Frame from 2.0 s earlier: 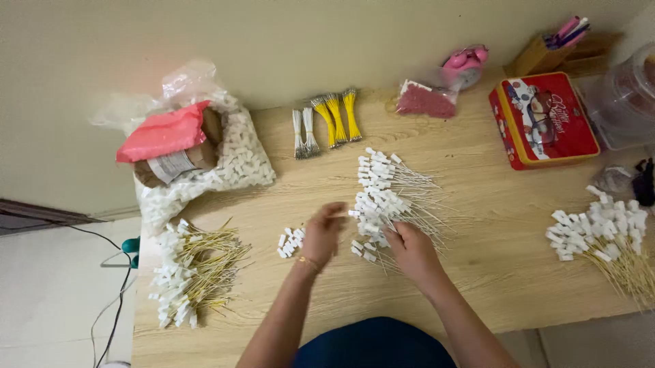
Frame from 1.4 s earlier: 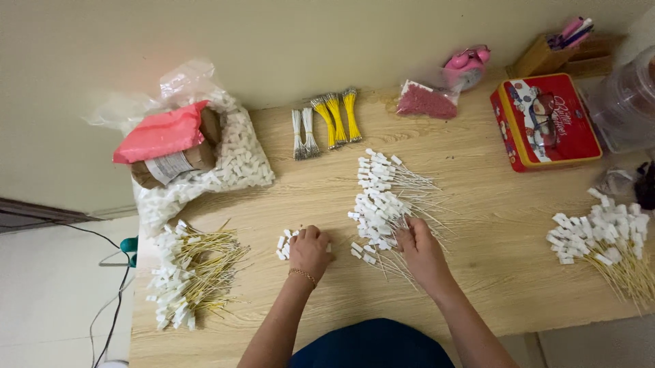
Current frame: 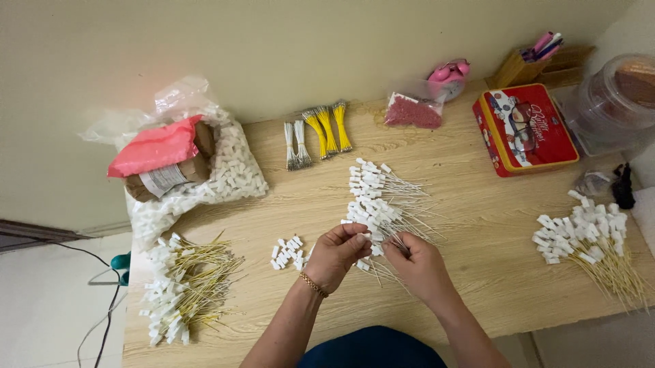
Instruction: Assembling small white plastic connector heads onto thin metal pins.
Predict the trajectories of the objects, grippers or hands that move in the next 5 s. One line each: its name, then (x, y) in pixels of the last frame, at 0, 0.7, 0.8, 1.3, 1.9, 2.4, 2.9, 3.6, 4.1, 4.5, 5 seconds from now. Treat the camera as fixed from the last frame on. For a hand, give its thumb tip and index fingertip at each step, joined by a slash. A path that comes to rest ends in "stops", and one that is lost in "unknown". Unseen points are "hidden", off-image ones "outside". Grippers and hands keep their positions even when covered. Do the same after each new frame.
white plastic connector head: (365, 236) (367, 240) (367, 240) (369, 239) (364, 250) hidden hidden hidden hidden hidden hidden
left hand: (363, 238)/(364, 228) (361, 241)/(364, 232) (360, 242)/(364, 232) (363, 243)/(367, 233) (364, 254)/(366, 244) (320, 250)/(311, 247) (338, 238)/(334, 230) (370, 240)/(371, 236) (359, 228)/(362, 225) (360, 231)/(363, 226) (368, 243)/(369, 240)

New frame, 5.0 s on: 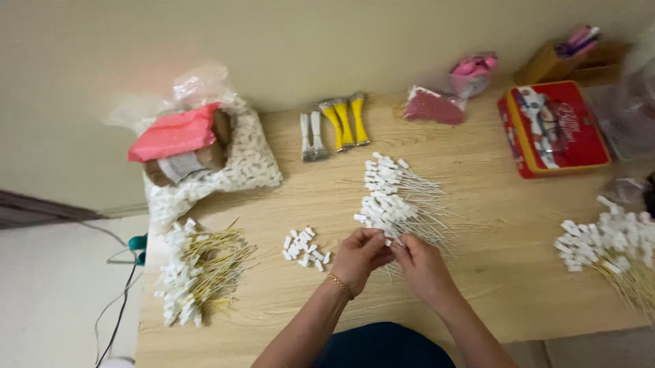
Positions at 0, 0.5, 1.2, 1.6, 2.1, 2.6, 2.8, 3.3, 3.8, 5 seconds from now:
white plastic connector head: hidden hidden (382, 237) (382, 242) (384, 240) (379, 237) (381, 240) (382, 240) (369, 248) hidden
left hand: (381, 238)/(382, 235) (323, 254)/(320, 248) (384, 240)/(384, 234) (379, 235)/(380, 233) (382, 237)/(381, 239) (374, 230)/(378, 232) (374, 232)/(379, 235) (375, 233)/(380, 234) (373, 249)/(368, 239) (377, 234)/(380, 230)

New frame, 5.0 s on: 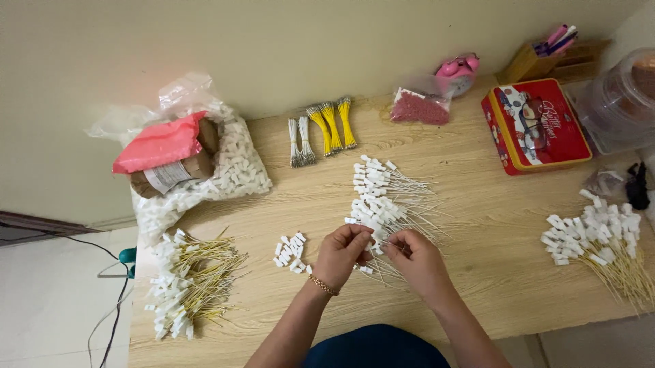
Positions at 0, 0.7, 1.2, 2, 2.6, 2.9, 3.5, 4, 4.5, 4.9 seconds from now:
white plastic connector head: (370, 237) (366, 237) (371, 246) (371, 241) (370, 244) (375, 246) (373, 247) (374, 251) hidden hidden
left hand: (367, 235)/(370, 232) (355, 228)/(363, 226) (364, 237)/(369, 228) (365, 241)/(374, 233) (362, 240)/(369, 237) (367, 242)/(374, 240) (365, 243)/(373, 241) (367, 247)/(372, 246) (313, 246)/(299, 242) (311, 243)/(305, 234)
right hand: (386, 252)/(388, 244) (385, 249)/(384, 248) (382, 252)/(381, 249) (389, 248)/(389, 247) (389, 253)/(387, 252) (385, 255)/(385, 257) (384, 252)/(384, 253) (382, 258)/(385, 262) (386, 250)/(378, 247) (389, 246)/(385, 242)

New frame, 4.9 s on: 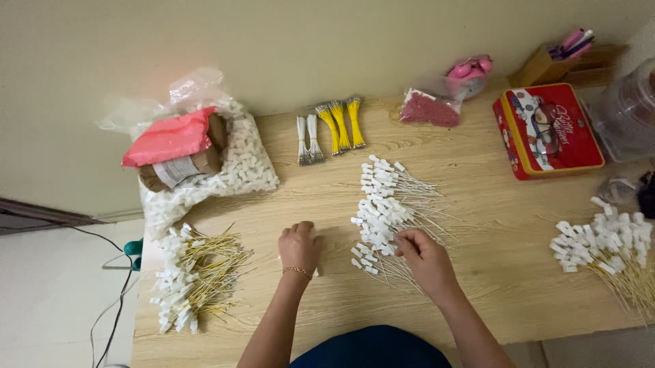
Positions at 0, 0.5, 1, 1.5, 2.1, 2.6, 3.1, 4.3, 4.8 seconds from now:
white plastic connector head: hidden (368, 225) (370, 229) (373, 229) (374, 230) (379, 233) (381, 230) hidden hidden
left hand: (318, 238)/(311, 229) (374, 233)/(372, 215) (374, 234)/(374, 219) (373, 235)/(375, 218) (374, 238)/(376, 220) (378, 239)/(376, 227) (378, 234)/(377, 225) (337, 251)/(317, 235) (313, 234)/(305, 220)
right hand: (399, 244)/(394, 240) (395, 246)/(389, 246) (393, 250)/(393, 247) (394, 250)/(393, 244) (400, 249)/(398, 245) (400, 251)/(402, 247) (396, 245)/(399, 238) (369, 273)/(375, 241) (382, 218)/(390, 194)

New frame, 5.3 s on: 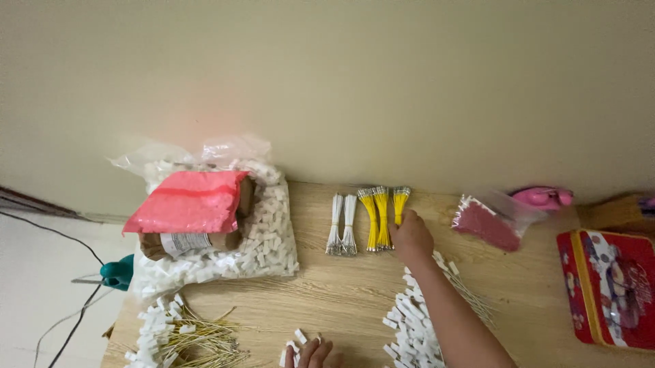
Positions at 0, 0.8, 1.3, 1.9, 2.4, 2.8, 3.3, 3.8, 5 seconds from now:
bundle of yellow wires: (399, 210) (388, 307) outside outside outside outside outside outside outside
left hand: (340, 355)/(335, 347) (395, 356)/(405, 315) outside outside outside outside outside outside outside
right hand: (392, 226)/(405, 219) (412, 335)/(408, 323) outside outside outside outside outside outside outside

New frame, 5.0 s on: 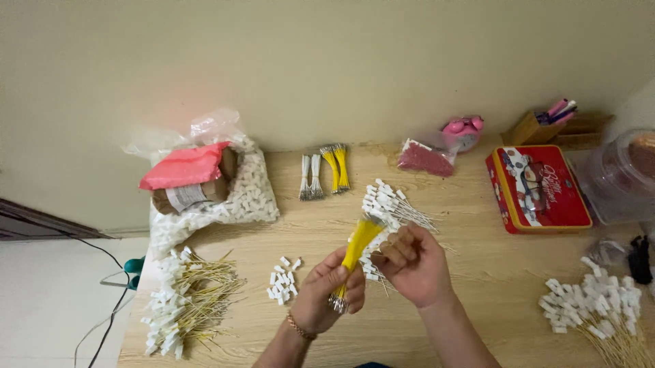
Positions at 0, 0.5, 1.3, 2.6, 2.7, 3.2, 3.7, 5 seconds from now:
bundle of yellow wires: (352, 261) (344, 242) (349, 258) (361, 242) (360, 246) (341, 260) (355, 256) (357, 291)
left hand: (347, 268)/(360, 247) (333, 248)/(344, 242) (339, 259)/(359, 248) (363, 255)/(366, 237) (362, 259)/(363, 240) (341, 272)/(349, 254) (351, 266)/(357, 250) (353, 306)/(355, 288)
right hand: (413, 225)/(420, 245) (372, 246)/(379, 245) (377, 260)/(387, 261) (386, 255)/(378, 256) (392, 248)/(388, 251) (381, 240)/(377, 243) (370, 266)/(367, 260) (397, 153)/(395, 167)

